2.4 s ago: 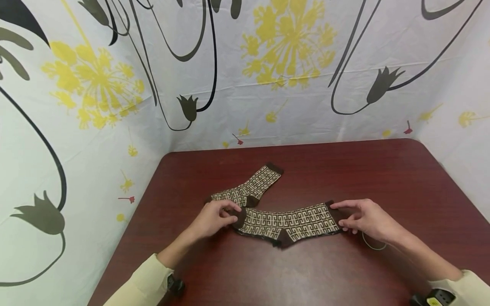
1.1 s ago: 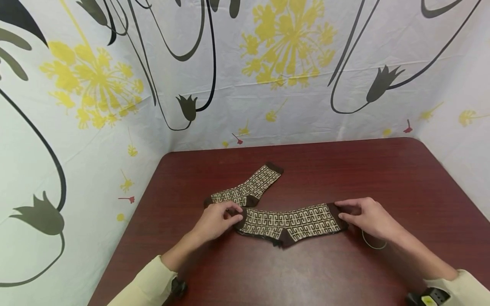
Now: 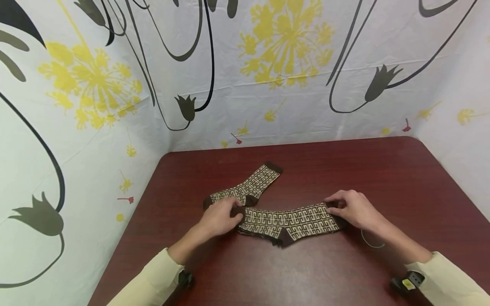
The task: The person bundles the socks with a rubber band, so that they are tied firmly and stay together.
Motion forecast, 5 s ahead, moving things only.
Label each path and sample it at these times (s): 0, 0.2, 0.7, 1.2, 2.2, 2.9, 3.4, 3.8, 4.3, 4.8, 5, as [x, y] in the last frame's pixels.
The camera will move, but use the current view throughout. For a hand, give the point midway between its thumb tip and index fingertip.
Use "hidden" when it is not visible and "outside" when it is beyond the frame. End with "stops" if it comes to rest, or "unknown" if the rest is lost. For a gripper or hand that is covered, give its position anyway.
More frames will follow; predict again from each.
left hand: [246, 211] [248, 211] [246, 212] [243, 209] [220, 201] [199, 189] [203, 194] [207, 198] [210, 199] stops
right hand: [329, 207] [330, 207] [331, 207] [331, 206] [316, 181] [293, 160] [283, 159] [275, 157] [272, 161] stops

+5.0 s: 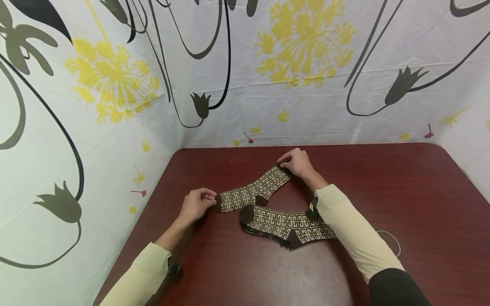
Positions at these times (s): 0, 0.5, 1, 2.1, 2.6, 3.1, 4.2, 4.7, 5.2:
brown patterned sock: [256, 190] [257, 189] [257, 186] [275, 181] [286, 182] [291, 193] [298, 218] [297, 221] [298, 222]
left hand: [220, 199] [219, 196] [220, 189] [236, 174] [246, 176] [249, 183] [258, 205] [256, 212] [254, 214]
right hand: [284, 163] [286, 163] [289, 161] [320, 163] [336, 164] [341, 172] [350, 199] [346, 205] [345, 209]

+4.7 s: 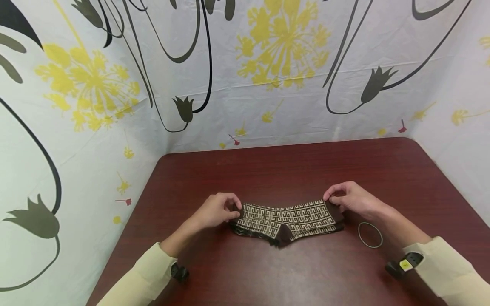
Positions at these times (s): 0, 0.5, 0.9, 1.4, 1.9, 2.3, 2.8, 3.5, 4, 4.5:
brown patterned sock: [285, 219] [285, 220] [285, 221] [284, 221] [284, 222] [283, 206] [283, 205] [290, 205] [285, 203] [284, 204]
left hand: [244, 213] [243, 215] [243, 217] [245, 215] [243, 219] [243, 200] [247, 187] [298, 192] [317, 210] [318, 214]
right hand: [330, 200] [330, 204] [329, 207] [328, 209] [330, 211] [328, 195] [335, 191] [364, 205] [368, 218] [369, 222]

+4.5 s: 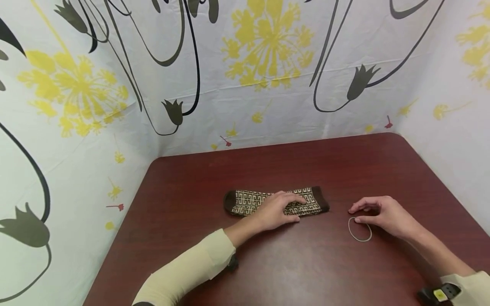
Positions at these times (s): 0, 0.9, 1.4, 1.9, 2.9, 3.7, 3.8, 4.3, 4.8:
brown patterned sock: [276, 202] [275, 200] [275, 200] [273, 200] [263, 201] stops
thin pale rubber band: [360, 229] [359, 225] [358, 225] [362, 230] [338, 208] [318, 195] [318, 194] [313, 191] [311, 191]
left hand: [309, 211] [306, 208] [307, 207] [306, 205] [305, 194] [310, 194] [311, 196] [311, 200] [306, 198]
right hand: [358, 216] [356, 214] [354, 213] [358, 214] [335, 199] [320, 184] [319, 184] [312, 183] [310, 188]

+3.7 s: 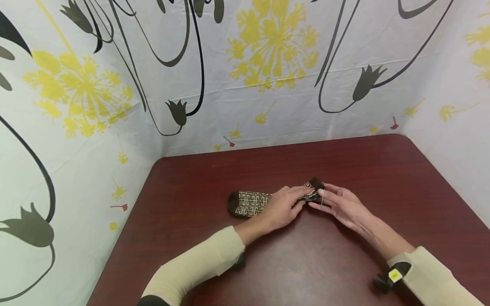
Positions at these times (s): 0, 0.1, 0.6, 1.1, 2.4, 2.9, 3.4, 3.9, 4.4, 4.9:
thin pale rubber band: [322, 197] [322, 196] [318, 192] [316, 193] [311, 195] [309, 197] stops
left hand: [314, 196] [315, 198] [316, 202] [311, 200] [309, 190] [311, 197] [309, 196] [307, 196] [304, 192] [303, 188]
right hand: [324, 186] [323, 186] [316, 185] [314, 190] [311, 193] [310, 194] [312, 195] [311, 194] [311, 198] [309, 213]

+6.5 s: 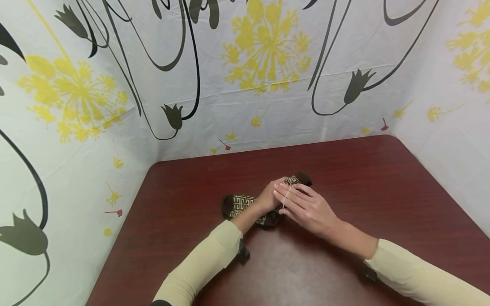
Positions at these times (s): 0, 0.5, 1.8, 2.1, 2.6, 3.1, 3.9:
thin pale rubber band: [286, 196] [282, 196] [312, 184] [309, 187] [306, 189] [306, 194] [303, 195]
left hand: [299, 186] [298, 185] [300, 182] [301, 182] [305, 185] [308, 192] [309, 197]
right hand: [281, 203] [278, 198] [320, 176] [317, 181] [313, 181] [310, 188] [305, 192]

